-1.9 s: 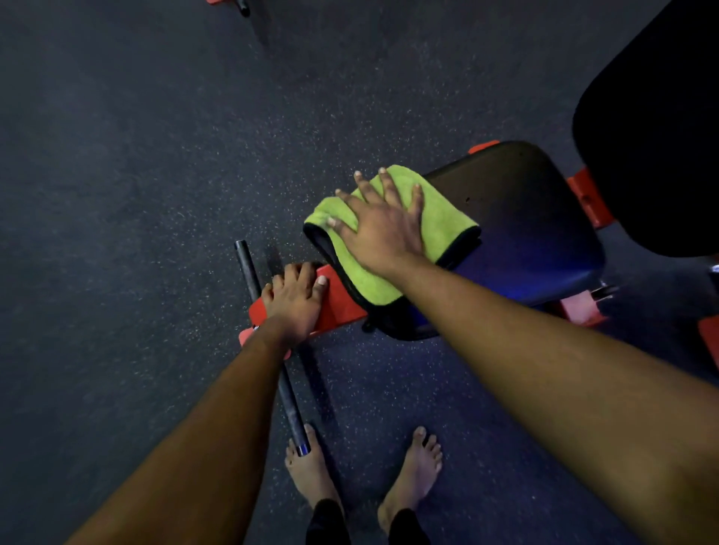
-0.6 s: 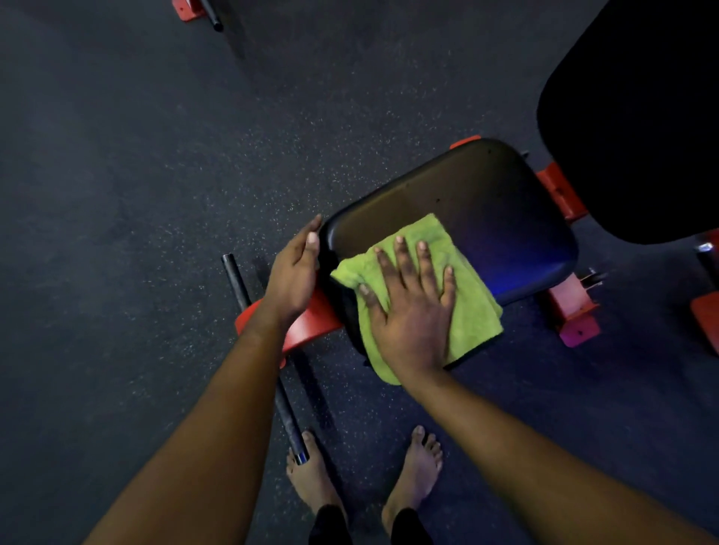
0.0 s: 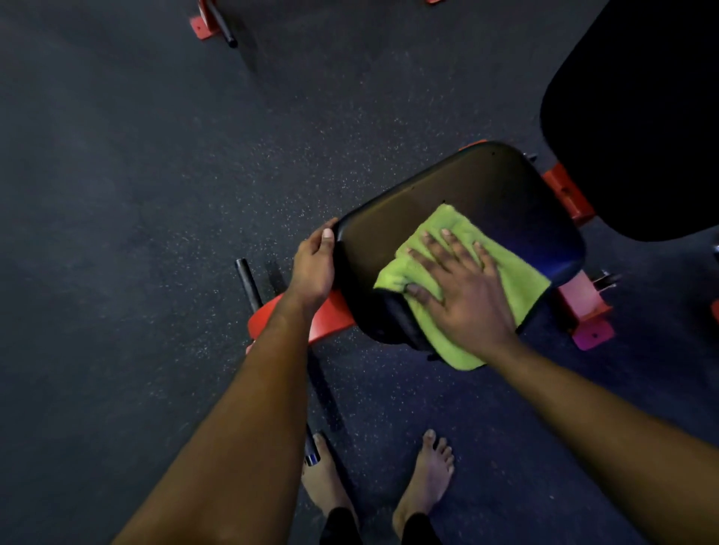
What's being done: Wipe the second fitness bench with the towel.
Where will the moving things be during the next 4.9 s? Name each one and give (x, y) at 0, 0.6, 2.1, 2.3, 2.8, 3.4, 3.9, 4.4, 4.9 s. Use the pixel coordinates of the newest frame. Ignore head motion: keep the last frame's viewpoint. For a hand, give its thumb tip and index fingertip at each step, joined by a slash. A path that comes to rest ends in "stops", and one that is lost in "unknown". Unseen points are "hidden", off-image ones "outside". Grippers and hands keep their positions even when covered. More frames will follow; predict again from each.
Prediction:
lime green towel with black trim: (461, 285) (416, 248) (449, 226) (456, 264) (493, 286) (519, 263) (512, 224) (482, 178) (491, 178)
left hand: (329, 231)/(338, 224) (321, 232)/(340, 228) (331, 236)/(336, 222) (333, 236)/(337, 222) (348, 205)/(348, 219) (392, 178)/(367, 200) (392, 175)/(370, 198) (384, 177)/(367, 199) (381, 177)/(368, 199)
right hand: (413, 283)/(414, 248) (353, 232)/(375, 197) (397, 211)/(420, 181) (404, 248)/(426, 212) (458, 253)/(494, 228) (495, 224)/(574, 237) (468, 203)/(504, 178) (446, 156)/(470, 138) (460, 146)/(483, 133)

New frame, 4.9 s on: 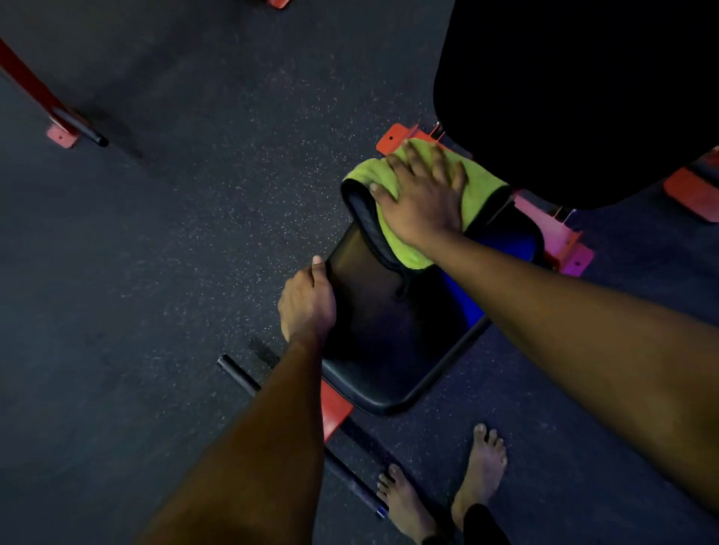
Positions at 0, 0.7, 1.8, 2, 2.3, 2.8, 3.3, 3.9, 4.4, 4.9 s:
lime green towel with black trim: (421, 202) (416, 219) (409, 254) (355, 288) (371, 370) (406, 393) (427, 369) (442, 352) (501, 272) (486, 226)
left hand: (314, 256)/(313, 273) (315, 258)/(311, 275) (255, 317)/(286, 328) (229, 332)/(263, 335) (251, 334)/(277, 330) (292, 317)/(301, 323) (301, 315)/(303, 318) (309, 306)/(304, 314) (320, 267)/(311, 280) (320, 269)/(318, 279)
right hand: (376, 187)/(392, 159) (370, 226)/(371, 193) (363, 245)/(382, 212) (300, 294)/(315, 258) (324, 394)/(326, 340) (378, 375)/(453, 370) (427, 355)/(481, 361) (449, 337)/(484, 341) (499, 243)/(563, 243) (443, 193)/(474, 173)

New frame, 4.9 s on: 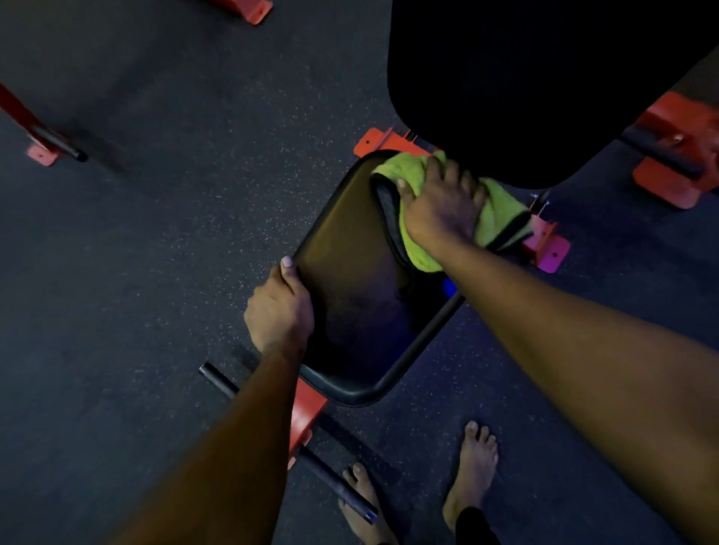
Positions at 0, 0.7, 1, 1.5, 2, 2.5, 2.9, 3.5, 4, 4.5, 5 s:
lime green towel with black trim: (449, 211) (373, 188) (365, 190) (347, 206) (322, 237) (295, 293) (312, 339) (322, 351) (346, 370) (416, 273) (377, 375)
left hand: (285, 259)/(286, 272) (277, 262)/(283, 271) (275, 261)/(282, 274) (241, 274)/(254, 273) (249, 363)/(265, 367) (251, 387)/(264, 383) (254, 383)/(268, 381) (247, 384)/(264, 381) (253, 385)/(263, 379) (263, 354)/(268, 337) (279, 345)/(293, 361)
right hand: (405, 180)/(435, 161) (323, 178)/(345, 159) (324, 192)/(336, 170) (294, 225)/(314, 205) (270, 257)/(299, 233) (238, 330)/(264, 292) (282, 397)/(258, 349) (282, 396)/(254, 345) (310, 413)/(293, 357) (367, 272)/(387, 229) (333, 399)/(346, 327)

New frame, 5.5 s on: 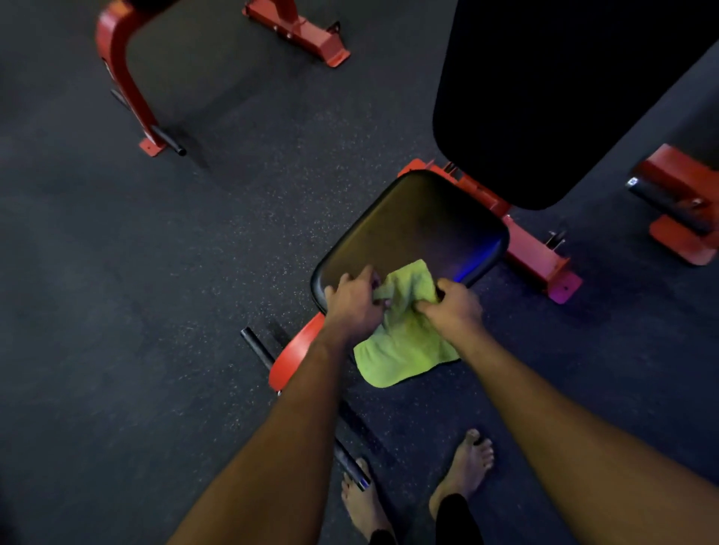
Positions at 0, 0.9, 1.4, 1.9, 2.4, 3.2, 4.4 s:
lime green towel with black trim: (404, 326) (580, 102) outside outside outside outside outside
left hand: (387, 298)/(377, 282) outside/(512, 8) outside outside outside outside outside
right hand: (414, 304)/(424, 295) outside outside outside outside outside outside

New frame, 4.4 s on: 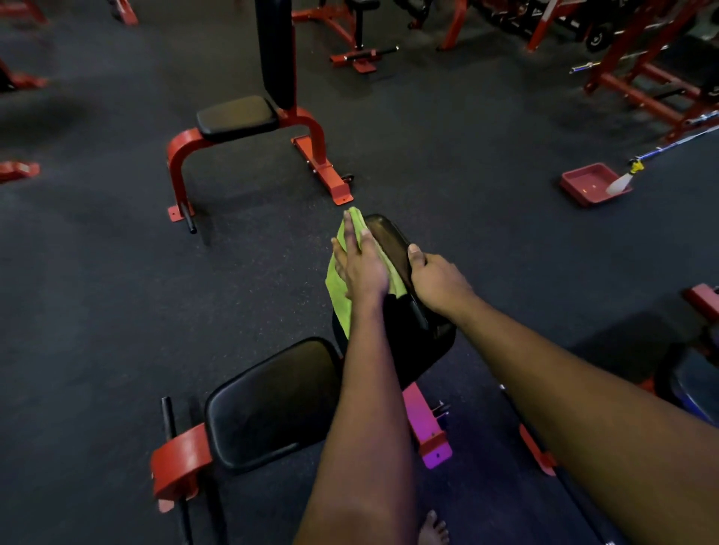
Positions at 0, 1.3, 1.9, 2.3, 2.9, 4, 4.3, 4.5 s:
lime green towel with black trim: (359, 270) (355, 278) (359, 308) (361, 321) (371, 343) (362, 348) (365, 342) (354, 324)
left hand: (363, 231)/(345, 213) (356, 246)/(340, 228) (366, 279)/(348, 261) (369, 291)/(349, 274) (383, 313)/(358, 297) (366, 324)/(348, 318) (380, 323)/(358, 296) (357, 291)/(340, 273)
right hand: (414, 244)/(414, 264) (415, 243)/(413, 270) (413, 243)/(412, 271) (414, 242)/(413, 271) stops

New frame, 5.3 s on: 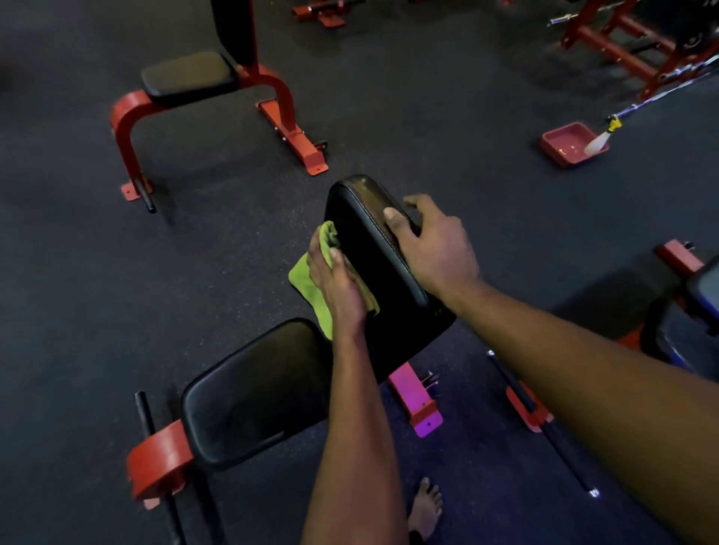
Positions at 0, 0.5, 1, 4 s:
lime green towel with black trim: (328, 281) (325, 256) (323, 281) (335, 270)
left hand: (334, 246)/(324, 232) (320, 214)/(315, 205) (313, 258)/(304, 253) (349, 255)/(321, 240)
right hand: (391, 208)/(405, 205) (387, 210)/(394, 184) (388, 210)/(397, 184) (379, 225)/(377, 188)

